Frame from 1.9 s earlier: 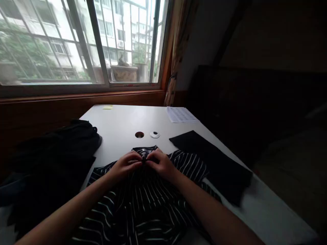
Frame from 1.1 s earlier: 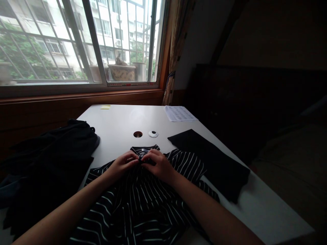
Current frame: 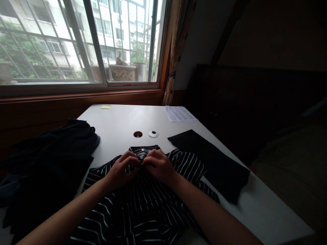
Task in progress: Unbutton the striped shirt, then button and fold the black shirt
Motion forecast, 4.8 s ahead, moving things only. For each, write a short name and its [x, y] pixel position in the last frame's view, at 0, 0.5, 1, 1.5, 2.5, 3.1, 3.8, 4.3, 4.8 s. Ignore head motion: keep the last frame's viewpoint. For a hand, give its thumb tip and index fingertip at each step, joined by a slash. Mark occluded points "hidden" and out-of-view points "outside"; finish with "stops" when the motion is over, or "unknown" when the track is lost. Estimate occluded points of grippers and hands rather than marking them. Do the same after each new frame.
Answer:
left hand: [138, 166]/[139, 164] [139, 166]/[138, 165] [137, 165]/[137, 166] [137, 164]/[136, 165] [134, 161]/[134, 162] [126, 151]/[126, 153] [118, 144]/[119, 147] [122, 147]/[120, 142] [137, 166]/[144, 156]
right hand: [146, 163]/[143, 164] [148, 164]/[144, 167] [145, 169]/[141, 169] [147, 168]/[140, 170] [146, 163]/[143, 159] [153, 153]/[150, 152] [161, 145]/[160, 145] stops

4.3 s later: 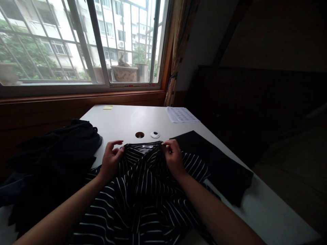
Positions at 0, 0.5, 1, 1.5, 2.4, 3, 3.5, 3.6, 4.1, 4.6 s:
left hand: [125, 147]/[123, 142] [139, 166]/[147, 157] [141, 175]/[150, 166] [139, 165]/[141, 167] [140, 165]/[141, 166] [138, 164]/[137, 167] [136, 166]/[137, 167] [136, 166]/[137, 167] stops
right hand: [164, 146]/[163, 146] [163, 148]/[160, 147] [164, 149]/[160, 148] [163, 153]/[158, 156] [146, 165]/[144, 165] [147, 168]/[145, 168] [146, 170]/[143, 170] [146, 170]/[143, 170] [146, 171]/[142, 171] [146, 169]/[144, 169]

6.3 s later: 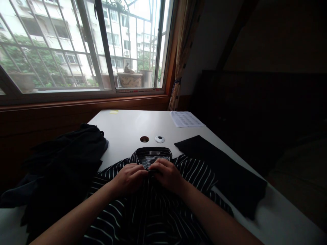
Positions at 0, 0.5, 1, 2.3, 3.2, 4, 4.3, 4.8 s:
left hand: [142, 175]/[147, 176] [146, 173]/[147, 169] [143, 174]/[145, 173] [143, 173]/[145, 176] [145, 171]/[145, 174] [137, 160]/[137, 164] [137, 160]/[137, 163] [135, 158]/[135, 161]
right hand: [152, 171]/[150, 170] [152, 172]/[150, 170] [152, 171]/[151, 170] [153, 172]/[148, 172] [154, 173]/[148, 174] [163, 160]/[160, 159] [158, 164]/[155, 158] [159, 159]/[156, 160]

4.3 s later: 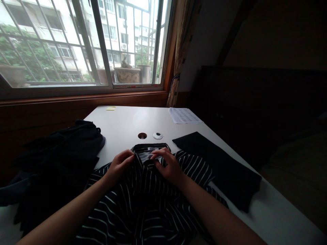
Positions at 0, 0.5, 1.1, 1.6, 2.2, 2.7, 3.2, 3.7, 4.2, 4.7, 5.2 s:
left hand: [134, 157]/[134, 160] [132, 154]/[132, 158] [136, 155]/[138, 153] [148, 178]/[149, 175] [145, 171]/[144, 178] [145, 170]/[144, 175] [145, 171]/[144, 175] [143, 170]/[147, 163] [145, 171]/[142, 172] [144, 168]/[144, 169] [144, 168]/[145, 170]
right hand: [155, 161]/[152, 154] [157, 156]/[154, 157] [162, 152]/[160, 153] [160, 153]/[158, 152] [161, 150]/[159, 150] [163, 157]/[156, 154] [152, 173]/[145, 165] [153, 168]/[148, 168] [155, 169]/[150, 171] [155, 169]/[149, 170] [152, 172]/[149, 173]

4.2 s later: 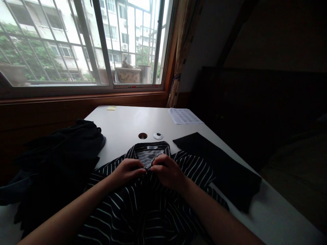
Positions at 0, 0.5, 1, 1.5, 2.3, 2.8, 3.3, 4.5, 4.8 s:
left hand: [146, 171]/[143, 173] [145, 168]/[145, 169] [145, 169]/[146, 170] [145, 169]/[144, 169] [145, 171]/[144, 170] [144, 170]/[144, 169] [144, 170]/[144, 169] [136, 162]/[135, 162] [127, 152]/[126, 153]
right hand: [156, 170]/[151, 171] [156, 169]/[150, 171] [152, 172]/[149, 173] [151, 171]/[147, 173] [152, 170]/[150, 171] [152, 171]/[150, 172] [153, 170]/[149, 168] [164, 156]/[160, 156] [171, 149]/[169, 149]

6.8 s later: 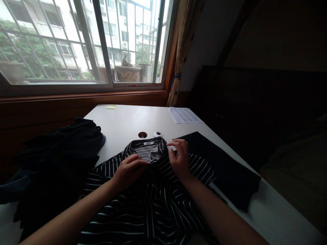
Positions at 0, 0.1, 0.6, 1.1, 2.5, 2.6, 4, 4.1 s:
left hand: [145, 166]/[149, 164] [144, 166]/[148, 164] [145, 171]/[148, 169] [142, 174]/[148, 171] [144, 169]/[146, 169] [144, 170]/[146, 169] [143, 173]/[148, 170] [142, 172]/[148, 169]
right hand: [172, 150]/[167, 147] [166, 157]/[161, 154] [156, 165]/[151, 165] [157, 168]/[154, 171] [155, 167]/[151, 169] [154, 167]/[151, 169] [153, 170]/[147, 170] [153, 169]/[148, 169]

